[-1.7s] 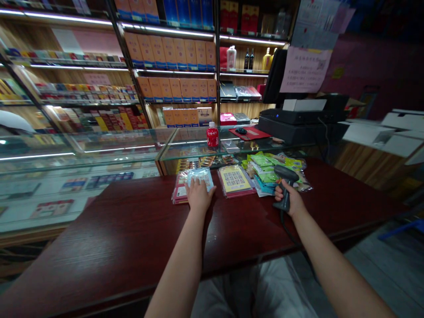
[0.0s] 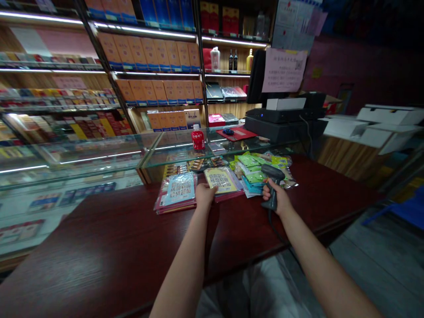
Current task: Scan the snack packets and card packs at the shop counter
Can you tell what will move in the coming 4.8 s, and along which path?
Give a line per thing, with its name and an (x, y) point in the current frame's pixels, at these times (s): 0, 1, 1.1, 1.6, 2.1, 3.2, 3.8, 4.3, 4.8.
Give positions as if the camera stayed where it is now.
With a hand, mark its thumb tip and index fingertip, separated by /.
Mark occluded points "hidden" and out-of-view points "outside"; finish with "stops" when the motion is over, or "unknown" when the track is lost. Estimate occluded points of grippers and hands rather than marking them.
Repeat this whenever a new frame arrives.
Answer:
dark gray barcode scanner: (272, 183) (269, 202) (269, 202) (270, 199) (270, 182) stops
yellow card pack: (220, 180) (223, 166) (223, 166) (221, 166) (217, 169) (184, 187) (179, 188) (176, 189) (176, 189)
left hand: (219, 188)/(215, 189) (220, 182)/(217, 182) (220, 182)/(217, 182) (219, 182)/(216, 182) (213, 180)/(212, 182) (176, 192)/(173, 189) (198, 193)/(193, 193) (214, 189)/(210, 189) (221, 191)/(209, 189)
right hand: (268, 180)/(266, 182) (258, 204)/(260, 204) (258, 205)/(260, 205) (261, 199)/(261, 200) (269, 178)/(265, 179) stops

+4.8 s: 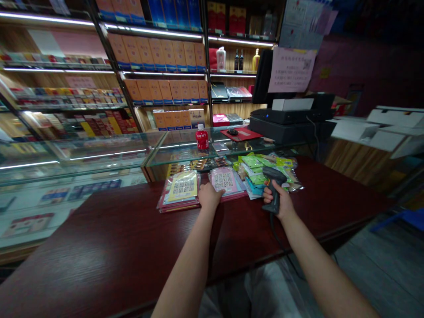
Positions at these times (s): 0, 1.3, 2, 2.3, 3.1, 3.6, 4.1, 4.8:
dark gray barcode scanner: (274, 185) (265, 201) (271, 198) (270, 185) stops
pink card pack: (223, 181) (222, 164) (220, 165) (219, 164) (198, 169) (181, 184) (181, 190) (175, 191)
left hand: (224, 191)/(212, 189) (221, 180)/(219, 179) (220, 180)/(218, 179) (220, 180)/(218, 180) (194, 178)/(195, 179) (174, 190)/(176, 188) (203, 193)/(201, 186) (214, 190)/(212, 189)
right hand: (271, 181)/(268, 184) (256, 203)/(257, 201) (262, 198)/(261, 199) (267, 183)/(264, 185) stops

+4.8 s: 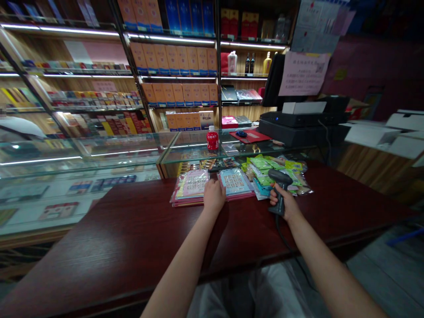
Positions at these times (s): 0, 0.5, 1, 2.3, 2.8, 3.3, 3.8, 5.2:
dark gray barcode scanner: (280, 187) (280, 186) (279, 186) (277, 204) (279, 197) (279, 187) stops
light blue card pack: (234, 182) (236, 179) (231, 178) (229, 167) (230, 167) (227, 169) (205, 173) (193, 182)
left hand: (224, 187)/(221, 187) (234, 189)/(220, 186) (231, 190)/(222, 183) (231, 182)/(230, 180) (229, 183)/(228, 179) (226, 181)/(224, 175) (196, 180)/(197, 176) (224, 185)/(222, 182)
right hand: (274, 185)/(272, 186) (274, 184)/(272, 185) (274, 184)/(272, 185) (267, 208)/(268, 208) (270, 196)/(269, 196) (276, 185)/(273, 187) stops

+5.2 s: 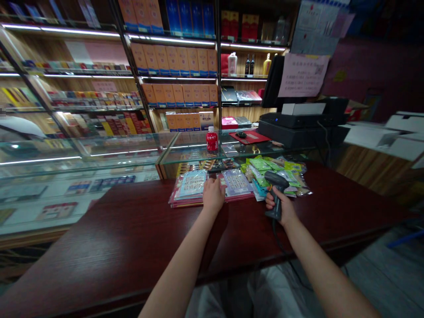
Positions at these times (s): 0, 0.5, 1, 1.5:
lavender card pack: (235, 183) (236, 181) (231, 180) (230, 168)
left hand: (223, 186)/(221, 183) (235, 189)/(220, 185) (229, 189)/(224, 188) (230, 183)/(228, 181)

